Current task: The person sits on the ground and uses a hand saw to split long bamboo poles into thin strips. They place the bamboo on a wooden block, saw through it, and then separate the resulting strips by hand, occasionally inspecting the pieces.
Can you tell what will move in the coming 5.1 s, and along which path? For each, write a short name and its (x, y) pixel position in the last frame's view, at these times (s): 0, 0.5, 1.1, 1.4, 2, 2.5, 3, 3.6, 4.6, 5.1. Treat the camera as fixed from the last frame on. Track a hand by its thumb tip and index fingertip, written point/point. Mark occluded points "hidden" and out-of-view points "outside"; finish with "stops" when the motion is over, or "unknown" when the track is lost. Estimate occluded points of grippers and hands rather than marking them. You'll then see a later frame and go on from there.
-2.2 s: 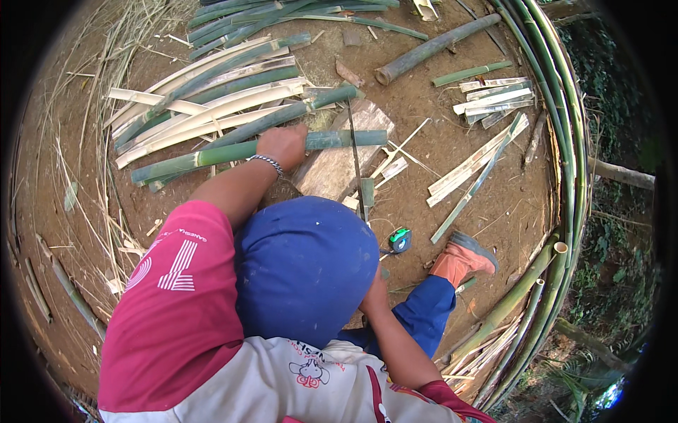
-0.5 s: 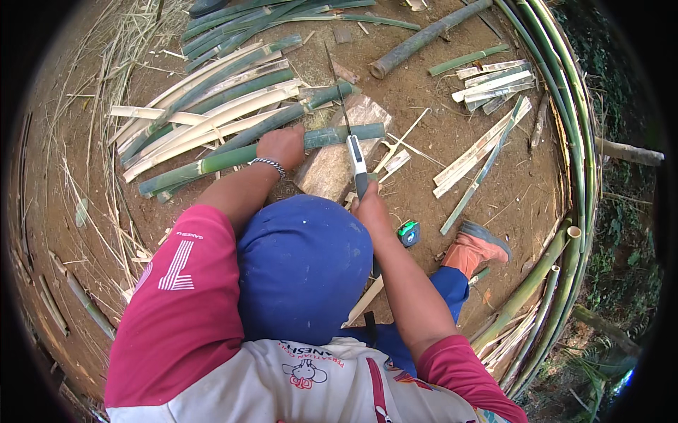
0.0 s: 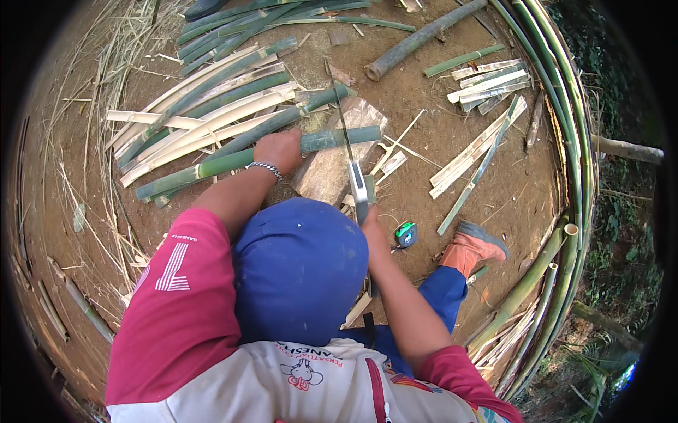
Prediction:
hand saw with white and black handle: (355, 169) (361, 209) (362, 212) (356, 186) (363, 226) (362, 215) (359, 197) (351, 149) (355, 181) (362, 175)
wide green split bamboo piece: (254, 155) (253, 155) (255, 156) (256, 155) (255, 155) (255, 156) (255, 154) (257, 154) (254, 155) (239, 158)
right hand: (357, 232)/(369, 222) (361, 257)/(373, 246) (362, 252)/(372, 241) (356, 238)/(367, 229) (362, 263)/(371, 252) (362, 252)/(372, 241) (360, 243)/(370, 231) (355, 212)/(365, 202) (354, 234)/(365, 223) (356, 224)/(370, 211)

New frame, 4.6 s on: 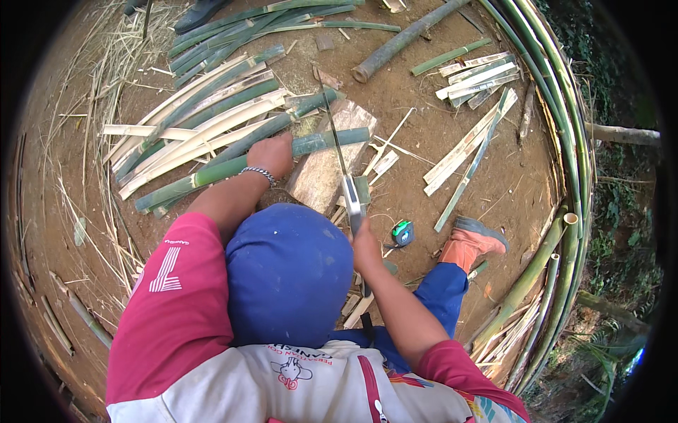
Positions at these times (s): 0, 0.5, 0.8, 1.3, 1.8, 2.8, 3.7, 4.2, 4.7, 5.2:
hand saw with white and black handle: (349, 183) (355, 176) (395, 232) (372, 234) (366, 236) stops
wide green split bamboo piece: (249, 162) (235, 165) (234, 165) (231, 164) (205, 128) (246, 174) (279, 208) (213, 146) (167, 140) (237, 184)
left hand: (284, 152)/(284, 148) (285, 151)/(284, 146) (291, 160)/(287, 136) (222, 182)/(220, 161) (196, 146)/(194, 123) (221, 200)/(224, 174) (251, 232)/(256, 211) (202, 177)/(196, 158) (171, 160)/(167, 139) (216, 211)/(207, 189)
right hand: (351, 236)/(361, 224) (353, 226)/(366, 212) (369, 263)/(383, 257) (356, 276)/(373, 263) (353, 277)/(367, 264) (388, 187)/(395, 170) (375, 213)/(371, 219) (328, 298)/(328, 292) (330, 290)/(332, 283) (336, 271)/(338, 261)

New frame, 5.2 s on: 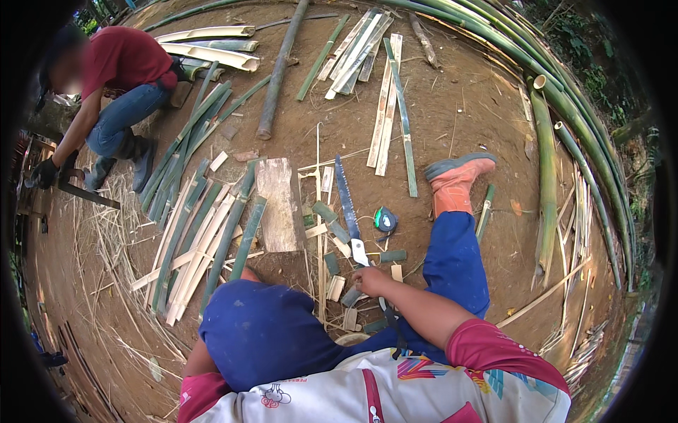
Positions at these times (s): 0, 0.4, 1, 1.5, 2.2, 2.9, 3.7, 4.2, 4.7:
wide green split bamboo piece: (238, 270) (228, 253) (269, 211) (264, 229) (286, 210) (276, 217) (283, 214) stops
long thin green bamboo strip: (405, 116) (405, 116) (402, 111) (398, 114) (391, 159) (391, 166) (396, 142) (419, 142) (410, 121)
left hand: (234, 296)/(221, 286) (240, 267)/(224, 256) (274, 224)/(266, 200) (261, 245)/(263, 218) (295, 216)/(295, 195) (273, 227)/(274, 205) (261, 229)/(269, 211) (261, 230)/(269, 213) (267, 237)/(266, 214)
right hand: (355, 288)/(354, 279) (365, 239)/(369, 237) (400, 196)/(407, 189) (403, 192)/(412, 187) (389, 227)/(392, 226) (393, 245)/(397, 236) (401, 229)/(408, 231) (410, 218)/(415, 220) (409, 171)/(430, 161)

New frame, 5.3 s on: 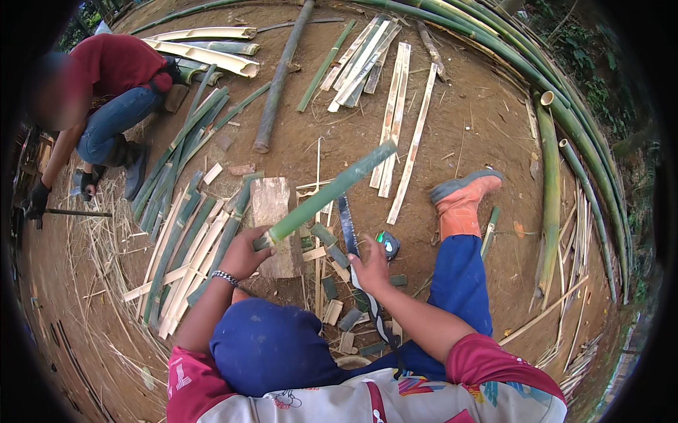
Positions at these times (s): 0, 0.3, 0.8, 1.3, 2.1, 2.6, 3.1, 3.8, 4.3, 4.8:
wide green split bamboo piece: (286, 226) (319, 130) (360, 201) (362, 213) (349, 194) (380, 183) (316, 149) (289, 137) (305, 154) (268, 161)
pair of narrow green bamboo slats: hidden hidden hidden hidden hidden (422, 55) (422, 55) (423, 78) (418, 72) (421, 119)
short pale bamboo slat: hidden hidden hidden hidden hidden hidden (414, 74) (414, 74) (407, 74) (401, 70)
left hand: (273, 252)/(269, 226) (317, 168)/(322, 147) (349, 200)/(358, 198) (320, 185)/(328, 190) (306, 188)/(319, 198) (304, 184)/(316, 194) (325, 205)/(325, 194) (316, 196)/(322, 195) (323, 206)/(328, 204) (294, 225)/(303, 221)
right hand: (351, 257)/(367, 234) (308, 253)/(312, 228) (331, 285)/(337, 269) (353, 273)/(355, 262) (337, 224)/(340, 226) (356, 241)/(360, 246) (320, 264)/(324, 260) (415, 130)/(427, 120) (410, 127)/(427, 114) (390, 196)/(414, 176)

